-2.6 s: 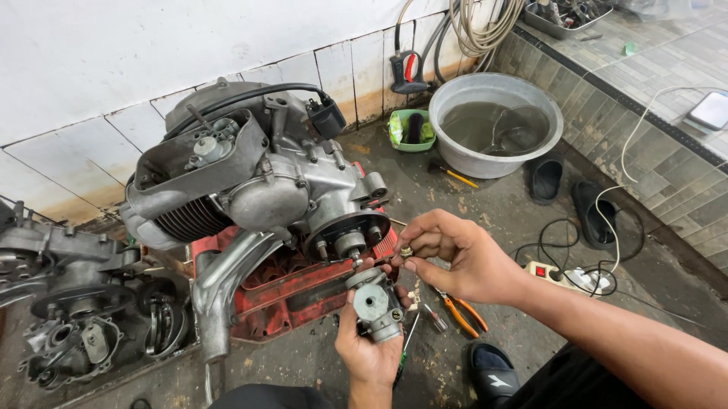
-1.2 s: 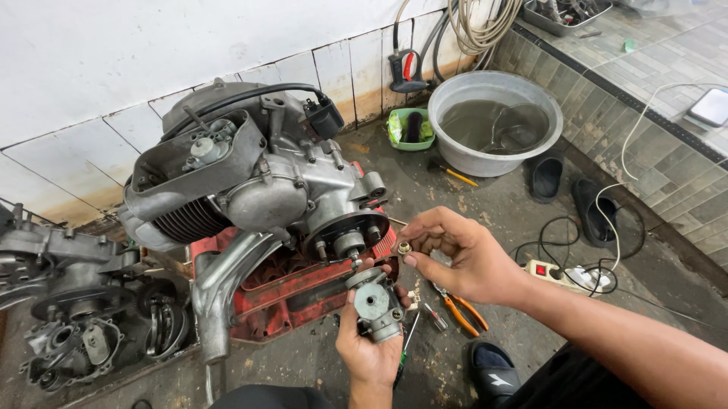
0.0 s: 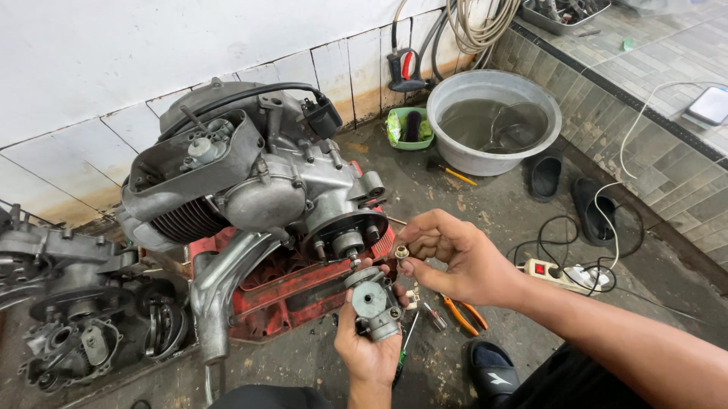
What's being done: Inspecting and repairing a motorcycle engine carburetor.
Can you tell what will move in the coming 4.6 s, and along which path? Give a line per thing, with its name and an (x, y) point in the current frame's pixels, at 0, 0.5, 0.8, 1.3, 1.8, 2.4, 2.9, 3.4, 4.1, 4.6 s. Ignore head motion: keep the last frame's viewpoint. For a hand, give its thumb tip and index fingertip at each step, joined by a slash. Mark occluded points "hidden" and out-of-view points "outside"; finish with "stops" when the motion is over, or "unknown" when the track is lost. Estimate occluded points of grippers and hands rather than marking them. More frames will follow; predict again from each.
right hand: (410, 270)/(403, 240) (410, 274)/(402, 243) (410, 275)/(402, 248) (411, 279)/(401, 252) (412, 280)/(401, 254) (408, 280)/(401, 257) (409, 280)/(401, 258) (410, 280)/(402, 258) (412, 276)/(408, 254) (410, 273)/(405, 252)

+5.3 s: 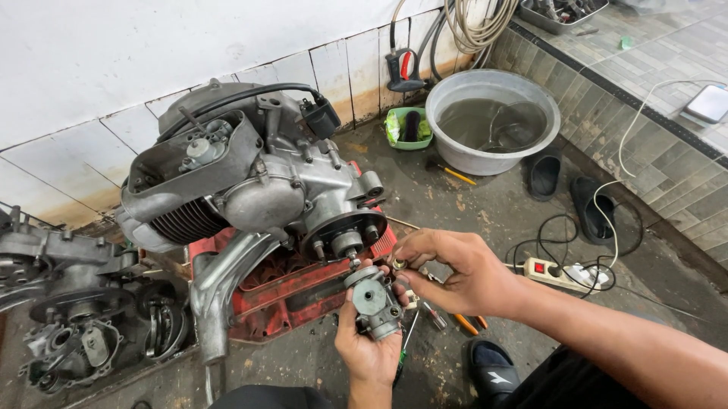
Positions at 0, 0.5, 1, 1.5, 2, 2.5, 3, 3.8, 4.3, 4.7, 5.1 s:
right hand: (406, 279)/(403, 254) (406, 277)/(399, 254) (409, 272)/(399, 248) (408, 274)/(401, 253) (407, 275)/(400, 255) (407, 275)/(398, 252) (409, 270)/(398, 247) (409, 273)/(397, 250) (410, 275)/(418, 261) (410, 275)/(422, 263) (411, 275)/(417, 258)

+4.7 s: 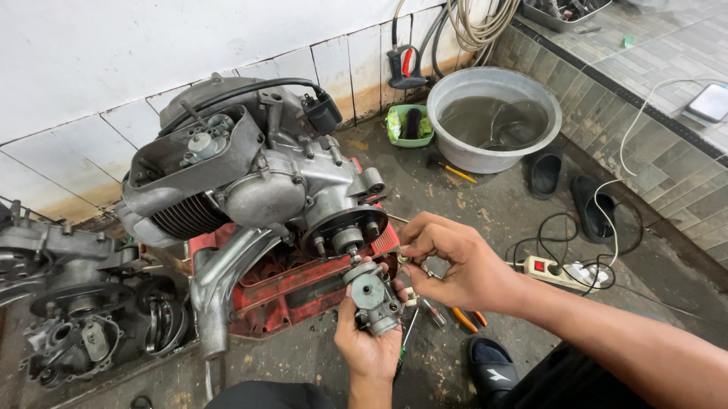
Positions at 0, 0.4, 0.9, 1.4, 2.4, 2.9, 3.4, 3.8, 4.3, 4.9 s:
grey metal carburetor body: (371, 298) (370, 297) (370, 297) (371, 297) (369, 298) (370, 297) (368, 298) (367, 297) (369, 295) (313, 323)
small brass carburetor fitting: (403, 258) (402, 256) (400, 259) (401, 258) (393, 259) (392, 259) (393, 260) (393, 259) (396, 257) (342, 276)
left hand: (351, 293)/(369, 260) (351, 294)/(368, 259) (351, 294)/(368, 259) (350, 293)/(368, 259) (351, 295)/(368, 259) (351, 295)/(368, 260) (349, 293)/(367, 260) (349, 291)/(367, 259) (348, 291)/(365, 262) (289, 325)/(301, 302)
right hand: (411, 273)/(423, 261) (413, 273)/(418, 256) (409, 274)/(421, 263) (410, 273)/(401, 250) (402, 272)/(396, 250) (405, 271)/(397, 250) (405, 272)/(402, 256) (405, 271)/(401, 256) (405, 270)/(395, 247) (349, 285)/(340, 271)

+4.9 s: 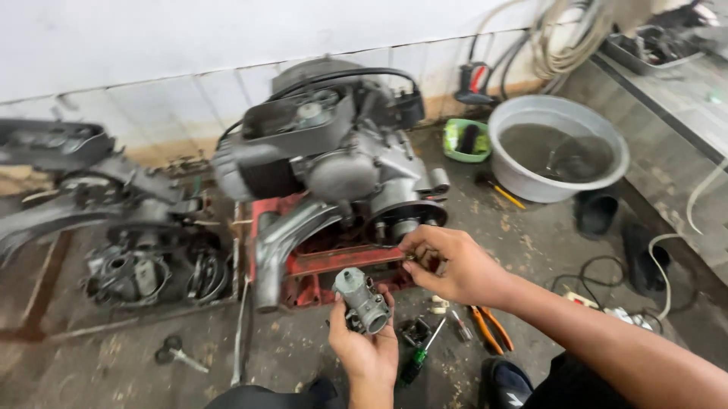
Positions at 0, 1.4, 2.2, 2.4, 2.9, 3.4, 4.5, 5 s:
grey metal carburetor body: (362, 302) (326, 328) stops
small brass carburetor fitting: (408, 259) (313, 217) (313, 218) (314, 219) (312, 220) hidden hidden hidden
left hand: (341, 299)/(353, 281) (302, 330)/(319, 306) stops
right hand: (413, 269)/(407, 254) (316, 225)/(311, 209) (314, 227)/(310, 211) (315, 229)/(310, 212) (313, 231)/(306, 216) (321, 225)/(313, 209) (321, 226)/(316, 213) (322, 228)/(319, 215)

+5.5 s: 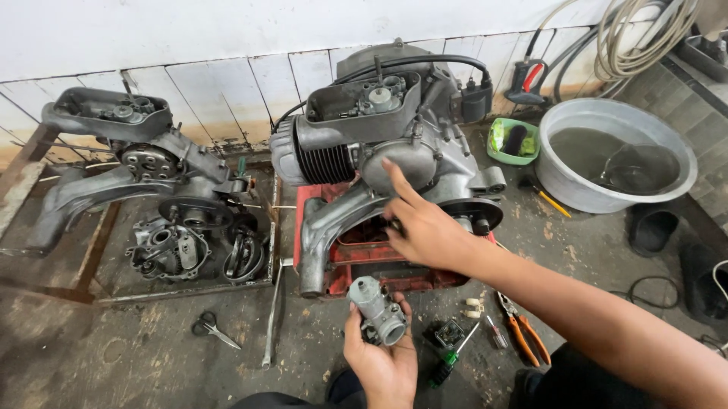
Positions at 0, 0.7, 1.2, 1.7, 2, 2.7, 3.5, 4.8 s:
right hand: (394, 232)/(395, 221) (417, 279)/(412, 252) (421, 280)/(416, 254) (420, 284)/(411, 259) (418, 283)/(409, 261) (421, 277)/(411, 257) (423, 271)/(417, 250) (415, 277)/(406, 257)

